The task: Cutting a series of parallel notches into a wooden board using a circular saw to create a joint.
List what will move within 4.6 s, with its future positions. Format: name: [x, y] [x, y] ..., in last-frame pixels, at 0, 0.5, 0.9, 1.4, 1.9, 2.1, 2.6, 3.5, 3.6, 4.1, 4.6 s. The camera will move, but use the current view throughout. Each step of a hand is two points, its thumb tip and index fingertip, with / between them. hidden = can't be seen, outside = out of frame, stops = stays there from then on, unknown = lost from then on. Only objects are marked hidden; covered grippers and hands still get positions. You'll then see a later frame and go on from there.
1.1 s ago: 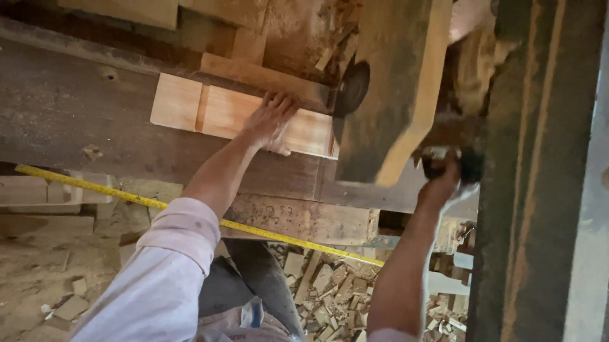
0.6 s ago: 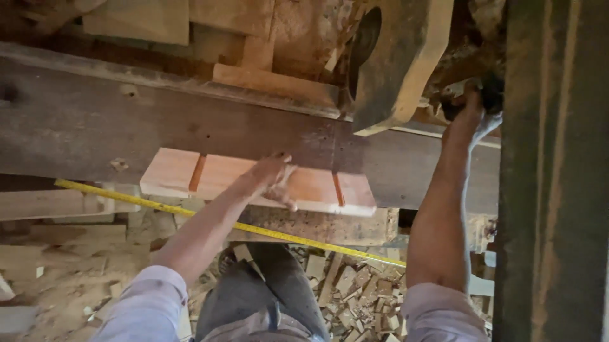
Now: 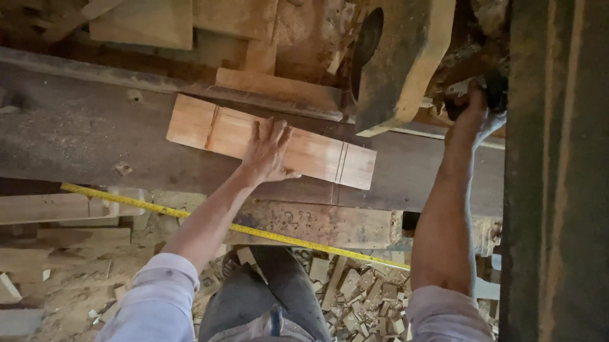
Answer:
notched light wooden board: [272, 143] [269, 125] stops
circular saw with dusty blade guard: [404, 49] [406, 55] [404, 71] [401, 71] [399, 76] [398, 79] [401, 113] [402, 88] [402, 77] [401, 67] [398, 82]
left hand: [295, 174]/[290, 127] [296, 152]/[296, 107] [292, 139]/[302, 113] [294, 154]/[300, 114] [293, 144]/[300, 113] [296, 159]/[300, 110] [294, 155]/[301, 112] [290, 136]/[304, 109] [293, 136]/[304, 108] [292, 150]/[300, 112] [293, 148]/[300, 113]
right hand: [477, 77]/[461, 95] [481, 101]/[481, 112] [476, 122]/[477, 134] [474, 124]/[472, 136] [471, 130]/[467, 145] [470, 133]/[458, 148] [468, 183]/[457, 196] [469, 150]/[456, 163] [472, 131]/[461, 148] [468, 120]/[465, 133] [470, 140]/[463, 152]

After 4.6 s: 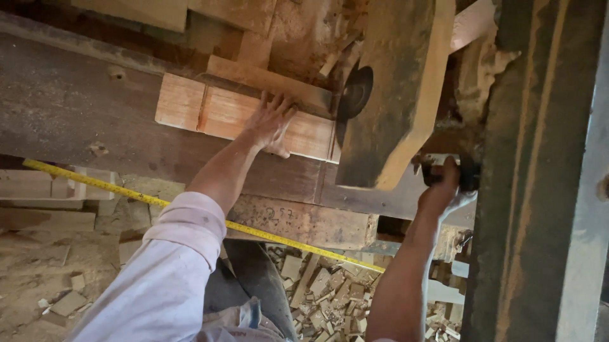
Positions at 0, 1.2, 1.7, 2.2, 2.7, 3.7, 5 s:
circular saw with dusty blade guard: [396, 94] [394, 110] [400, 84] [398, 91] [390, 130] [400, 85] [386, 151]
left hand: [286, 146]/[296, 112] [287, 158]/[299, 109] stops
right hand: [456, 156]/[448, 167] [452, 175]/[448, 185] [457, 142]/[452, 154] [453, 152]/[442, 163] [447, 201]/[442, 211] [455, 141]/[454, 151] [442, 231]/[440, 242]

